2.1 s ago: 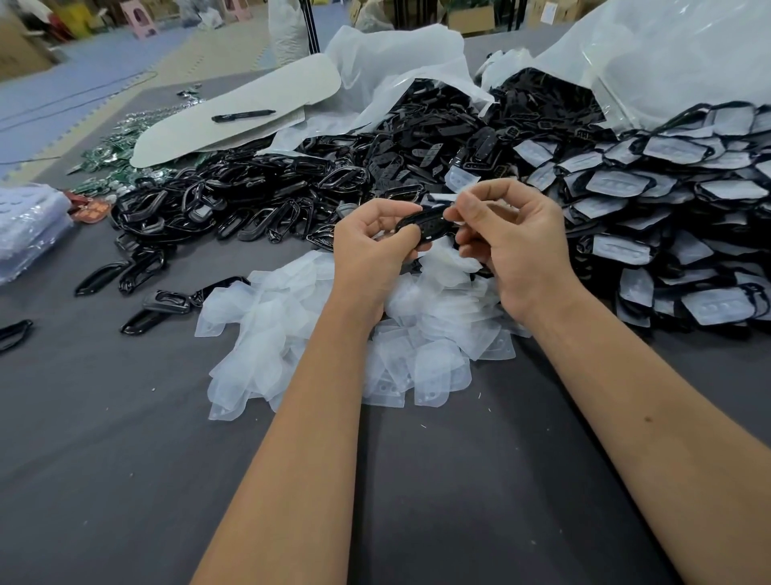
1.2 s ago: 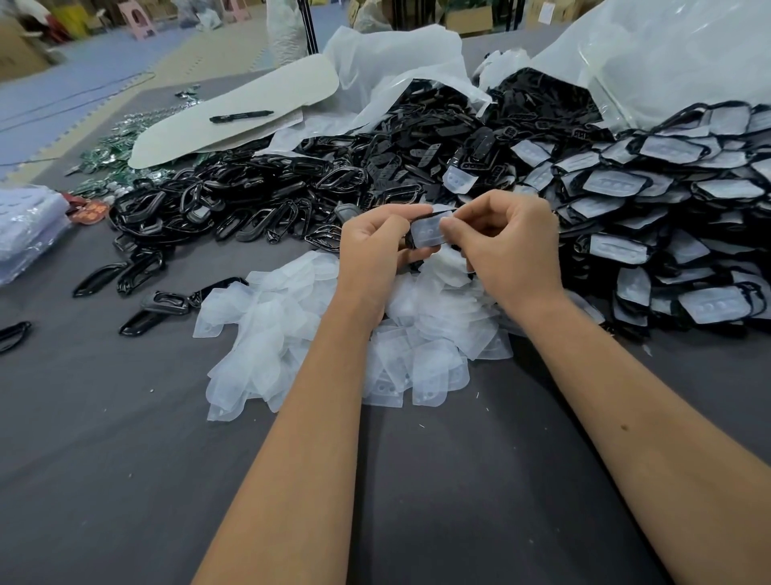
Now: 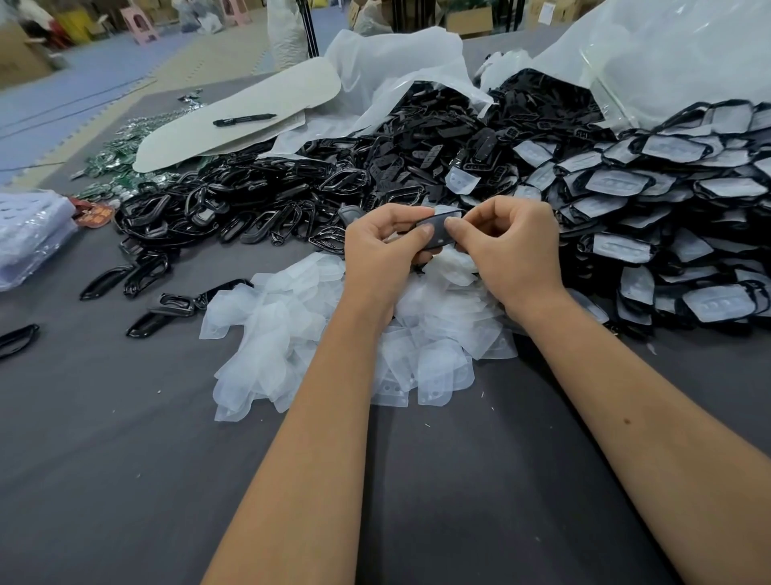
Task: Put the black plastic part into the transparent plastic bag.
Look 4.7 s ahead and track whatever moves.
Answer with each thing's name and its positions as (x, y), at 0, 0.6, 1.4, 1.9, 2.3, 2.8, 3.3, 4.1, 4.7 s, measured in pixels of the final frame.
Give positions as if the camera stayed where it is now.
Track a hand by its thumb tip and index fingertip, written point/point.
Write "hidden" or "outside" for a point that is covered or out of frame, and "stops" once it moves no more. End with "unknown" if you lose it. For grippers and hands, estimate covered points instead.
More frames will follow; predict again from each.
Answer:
black plastic key fob shell: (437, 229) (441, 229) (444, 226) (441, 226) (442, 230) (427, 221) (426, 201) (431, 200) (438, 211)
left hand: (429, 232)/(432, 219) (427, 230)/(436, 214) (440, 229)/(436, 218) (427, 227)/(432, 212) (433, 231)/(433, 221) (396, 204)/(420, 218) (414, 208)/(424, 210) (418, 209)/(429, 208) (422, 215)/(436, 212)
right hand: (448, 217)/(460, 231) (451, 227)/(460, 220) (458, 218)/(457, 218) (460, 214)/(454, 220) (465, 216)/(459, 221) (439, 227)/(437, 214) (454, 219)/(442, 203) (453, 218)/(458, 195) (455, 223)/(452, 193)

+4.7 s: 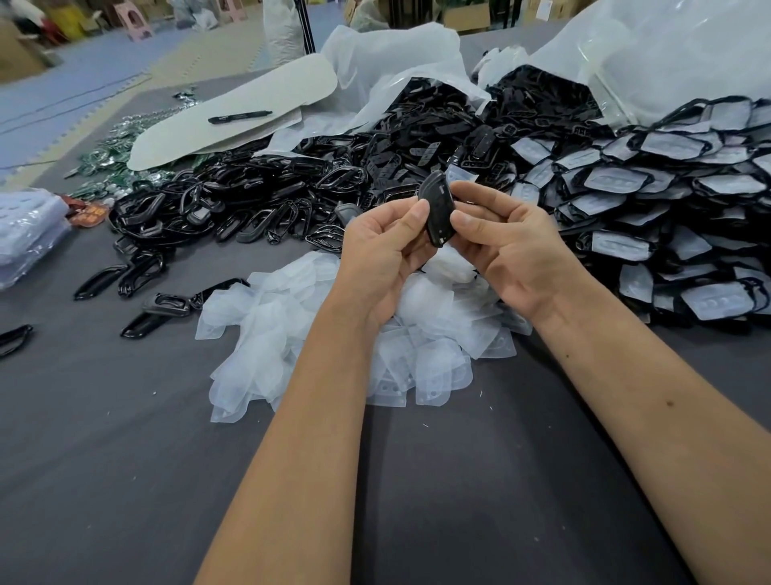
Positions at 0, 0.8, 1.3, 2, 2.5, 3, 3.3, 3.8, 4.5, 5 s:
black plastic key fob shell: (436, 209) (573, 152) (594, 150) (622, 147) stops
translucent plastic sleeve: hidden (574, 149) (594, 148) (622, 146) stops
black plastic key fob shell: hidden hidden hidden hidden hidden (352, 203) (363, 205) (381, 209) (407, 214) (429, 222)
small black plastic insert: hidden hidden hidden hidden hidden hidden hidden (420, 204) (438, 219) (439, 231)
left hand: (419, 213)/(434, 210) (555, 149)/(551, 142) (576, 142)/(567, 188) (385, 198)/(370, 222) (368, 203)/(369, 206) (320, 191)/(321, 203) (315, 168)/(331, 198) (342, 187)/(345, 178) (400, 205)/(402, 197) (413, 239)/(410, 217)
right hand: (453, 221)/(450, 191) (605, 160)/(584, 144) (638, 134)/(592, 142) (428, 186)/(408, 179) (415, 192)/(384, 196) (389, 234)/(392, 211) (381, 235)/(394, 230) (422, 175)/(419, 182) (443, 238)/(430, 191) (447, 218)/(461, 214)

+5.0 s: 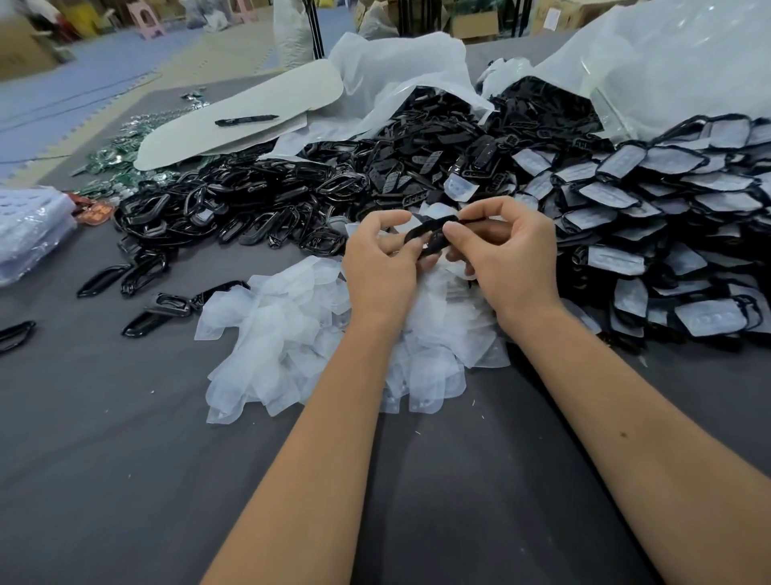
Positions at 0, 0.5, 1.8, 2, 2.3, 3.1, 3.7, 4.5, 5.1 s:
black plastic key fob shell: (428, 230) (426, 240) (435, 233) (441, 226) (445, 227) (384, 225) (389, 223) (415, 225) (425, 229)
small black plastic insert: (437, 240) (428, 241) (435, 237) (440, 232) (442, 232) (389, 228) (395, 224) (417, 227) (430, 230)
translucent plastic sleeve: hidden hidden hidden hidden hidden hidden (425, 231) (453, 221) (462, 240)
left hand: (412, 247)/(410, 225) (404, 246)/(417, 239) (431, 242)/(418, 239) (435, 240)/(424, 235) (433, 242)/(427, 233) (377, 238)/(365, 235) (385, 231)/(373, 231) (415, 234)/(412, 220) (419, 237)/(416, 224)
right hand: (446, 227)/(460, 224) (443, 230)/(456, 233) (446, 226)/(462, 232) (446, 226)/(471, 216) (445, 228)/(458, 238) (380, 385)/(379, 347) (438, 215)/(431, 232) (451, 228)/(457, 215) (454, 204)/(464, 238)

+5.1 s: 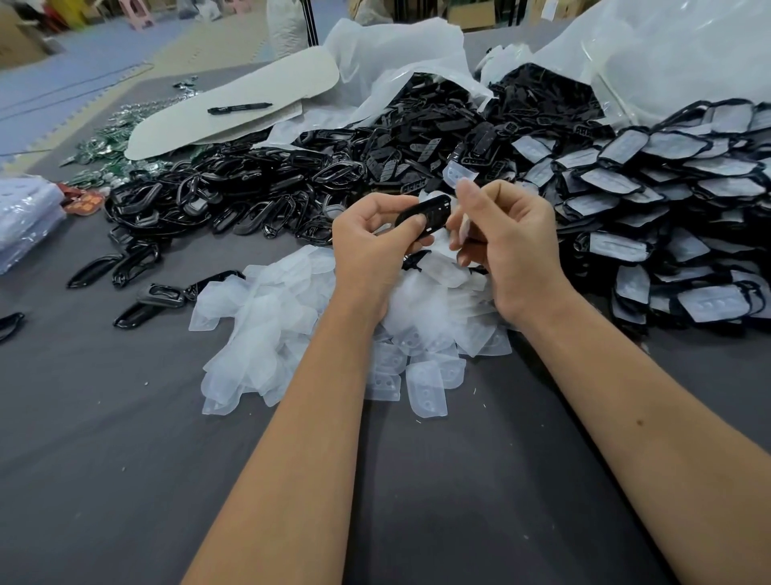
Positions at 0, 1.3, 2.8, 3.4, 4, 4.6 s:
black plastic key fob shell: (424, 216) (427, 228) (438, 223) (438, 224) (442, 223) (436, 226)
translucent plastic sleeve: (463, 226) (430, 225) (438, 223) stops
left hand: (418, 225)/(415, 211) (403, 198)/(429, 213) (424, 226)/(430, 214) (428, 220)/(435, 215) (434, 230)/(433, 215) (425, 232)/(435, 214)
right hand: (455, 189)/(464, 224) (446, 216)/(451, 217) (448, 213)/(455, 215) (446, 214)/(453, 215) (454, 217)/(450, 211) (460, 211)/(456, 211)

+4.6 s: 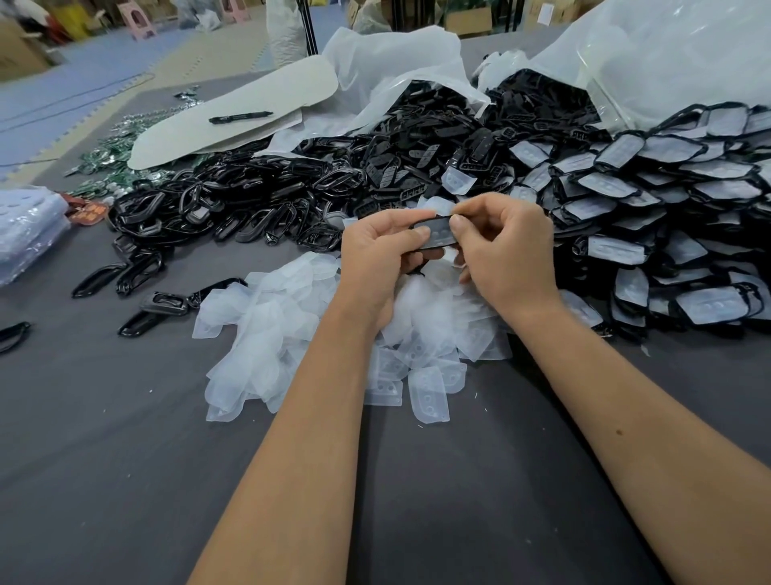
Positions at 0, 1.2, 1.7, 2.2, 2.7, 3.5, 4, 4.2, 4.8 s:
black plastic key fob shell: (435, 232) (427, 206) (435, 216) (438, 215) (595, 150) (609, 140) stops
translucent plastic sleeve: (436, 232) hidden hidden hidden (596, 146) (609, 138) stops
black plastic key fob shell: hidden hidden hidden hidden hidden hidden (323, 224) (305, 210) (416, 229)
small black plastic insert: hidden hidden hidden hidden (408, 258) (408, 258) (406, 249) (427, 216) (436, 218)
left hand: (425, 237)/(434, 220) (415, 211)/(429, 216) (423, 217)/(430, 221) (424, 213)/(432, 216) (564, 169)/(571, 151) (347, 214)/(346, 200) (317, 225)/(315, 216) (305, 210)/(298, 196) (409, 217)/(411, 203)
right hand: (459, 217)/(455, 217) (444, 232)/(449, 200) (451, 227)/(449, 206) (456, 226)/(462, 198) (629, 160)/(612, 145) (447, 231)/(433, 222) (408, 252)/(408, 247) (437, 229)/(430, 209) (440, 229)/(439, 214)

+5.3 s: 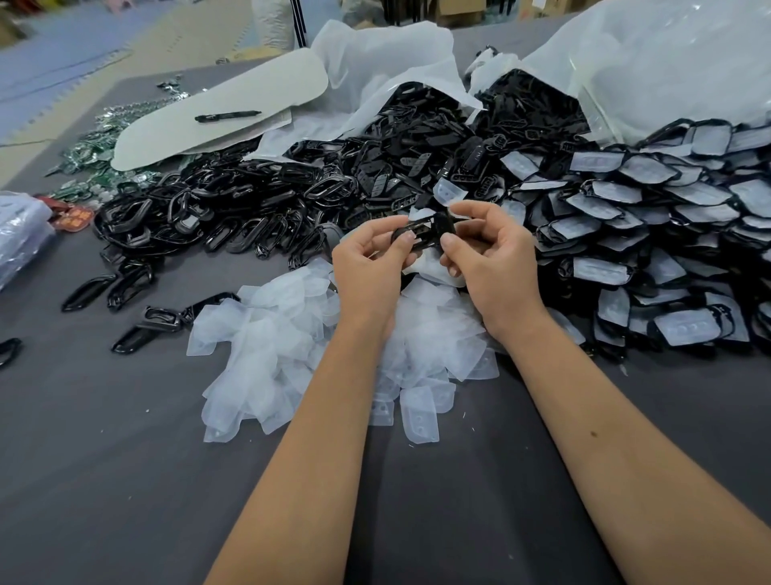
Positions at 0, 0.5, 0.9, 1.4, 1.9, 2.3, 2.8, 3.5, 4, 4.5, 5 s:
black plastic key fob shell: (416, 233) (413, 228) (422, 231) (419, 248) (408, 239) (415, 234) (422, 238) (433, 234) (427, 241) (377, 220) (374, 225)
small black plastic insert: (443, 228) (440, 228) (435, 236) (436, 226) (429, 236) (426, 241) (426, 241) (431, 240) (427, 246) (384, 224) (383, 226)
left hand: (406, 241)/(408, 224) (404, 242)/(398, 225) (413, 250)/(411, 226) (412, 248)/(415, 239) (403, 243)/(414, 242) (402, 247)/(414, 232) (409, 240)/(413, 239) (421, 250)/(415, 241) (422, 253)/(415, 247) (371, 236)/(359, 233) (372, 237)/(361, 235)
right hand: (447, 239)/(448, 216) (450, 235)/(452, 229) (452, 235)/(450, 228) (449, 232)/(451, 220) (444, 236)/(446, 235) (442, 235)/(442, 233) (443, 236)/(446, 235) (442, 234)/(460, 223) (437, 240)/(445, 238) (379, 350)/(389, 330) (408, 258)/(415, 256)

